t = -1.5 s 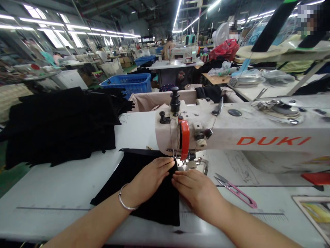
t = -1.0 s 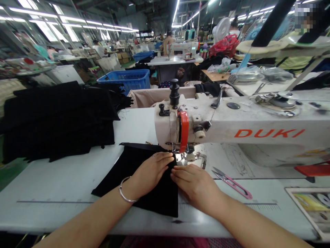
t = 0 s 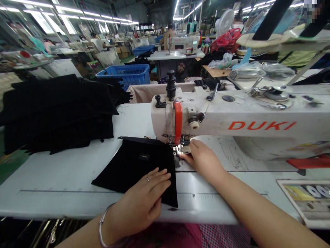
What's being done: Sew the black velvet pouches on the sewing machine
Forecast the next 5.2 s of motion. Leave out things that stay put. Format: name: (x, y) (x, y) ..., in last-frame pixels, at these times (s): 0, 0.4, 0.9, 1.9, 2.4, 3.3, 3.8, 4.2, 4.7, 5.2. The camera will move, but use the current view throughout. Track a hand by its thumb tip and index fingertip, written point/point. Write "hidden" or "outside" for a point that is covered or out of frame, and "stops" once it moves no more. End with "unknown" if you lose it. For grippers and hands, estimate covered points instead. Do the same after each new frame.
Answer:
black velvet zipper pouch: (142, 169) (142, 168) (142, 167) (145, 156) (144, 153) (143, 135) (139, 150) (136, 165) (131, 187) (149, 192)
left hand: (159, 196)/(174, 184) (164, 196)/(175, 189) (167, 203)/(177, 199) (169, 186)/(176, 185) (169, 185)/(174, 186) (168, 154)/(172, 157) unknown
right hand: (186, 155)/(187, 154) (181, 213)/(173, 210) (181, 215)/(173, 211) (182, 196)/(174, 194) (183, 194)/(170, 185) (180, 166)/(173, 157) (180, 163)/(173, 155) (180, 162)/(174, 155) (181, 162)/(174, 157) (181, 172)/(171, 171)

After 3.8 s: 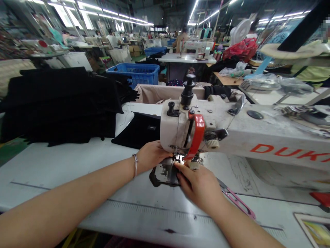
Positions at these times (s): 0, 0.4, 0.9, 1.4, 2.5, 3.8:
black velvet zipper pouch: (140, 155) (135, 171) (127, 196) (145, 206) (140, 217) (142, 223)
right hand: (182, 175)/(175, 164) (182, 174)/(176, 165) (184, 174)/(176, 167) (182, 186)/(172, 183) outside outside

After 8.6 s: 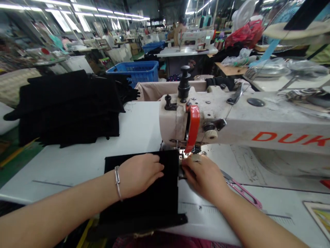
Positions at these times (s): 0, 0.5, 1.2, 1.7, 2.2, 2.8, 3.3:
black velvet zipper pouch: (142, 193) (144, 195) (143, 191) (144, 176) (147, 154) (149, 139) (149, 147)
left hand: (164, 171)/(168, 165) (170, 180)/(178, 167) (175, 228)/(185, 209) (176, 203)/(183, 191) (172, 175)/(180, 167) (168, 164)/(173, 161) (175, 166)/(177, 166)
right hand: (186, 167)/(181, 164) (187, 177)/(179, 173) (197, 211)/(184, 211) (191, 194)/(176, 185) (190, 173)/(177, 162) (192, 162)/(194, 165) (184, 170)/(178, 167)

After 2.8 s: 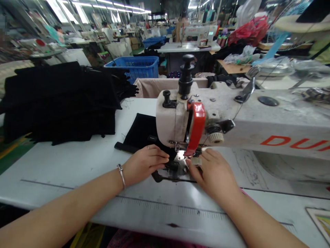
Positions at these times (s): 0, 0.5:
black velvet zipper pouch: (146, 138) (146, 146)
left hand: (166, 165)/(171, 162) (173, 167)/(175, 167)
right hand: (191, 163)/(193, 166) (183, 172)/(176, 169)

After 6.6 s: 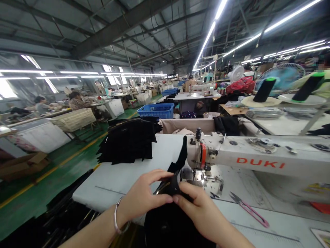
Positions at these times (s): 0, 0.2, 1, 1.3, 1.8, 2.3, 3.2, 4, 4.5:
black velvet zipper pouch: (173, 217) (168, 217) (169, 220) (169, 222) (170, 224) (171, 223) (168, 196) (171, 187) (172, 187)
left hand: (173, 203)/(175, 179) (172, 194)/(174, 187) (166, 197)/(167, 196) (164, 201)/(166, 201) (165, 204)/(168, 202) (168, 201)/(168, 198) (186, 173)/(185, 170) (190, 182)/(197, 179) (191, 182)/(197, 178)
right hand: (174, 196)/(170, 200) (180, 196)/(179, 197) (181, 202)/(183, 209) (185, 205)/(179, 207) (182, 212)/(178, 208) (181, 206)/(185, 210) (189, 192)/(185, 192) (198, 193)/(192, 189) (199, 193)/(192, 190)

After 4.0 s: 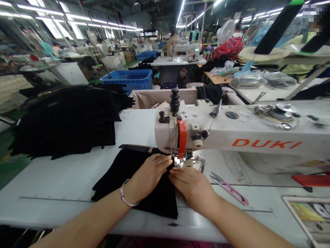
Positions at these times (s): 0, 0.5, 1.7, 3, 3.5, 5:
black velvet zipper pouch: (140, 180) (141, 180) (141, 179) (143, 179) (143, 178) (143, 164)
left hand: (166, 168)/(175, 163) (167, 167)/(174, 161) (166, 209)/(170, 197) (166, 213)/(176, 209) (169, 216)/(179, 212) (171, 199)/(177, 197)
right hand: (175, 183)/(167, 178) (176, 182)/(168, 178) (188, 223)/(181, 212) (181, 225)/(176, 223) (182, 224)/(179, 226) (183, 206)/(173, 198)

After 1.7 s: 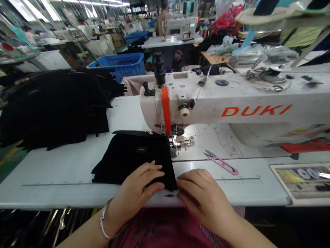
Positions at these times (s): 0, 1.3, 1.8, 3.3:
black velvet zipper pouch: (137, 160) (139, 160) (138, 160) (137, 147)
left hand: (162, 184)/(166, 174) (162, 187)/(172, 183) (165, 189)/(174, 186) (166, 175)/(172, 173)
right hand: (182, 193)/(175, 185) (176, 196)/(171, 194) (177, 194)/(174, 196) (177, 180)/(168, 174)

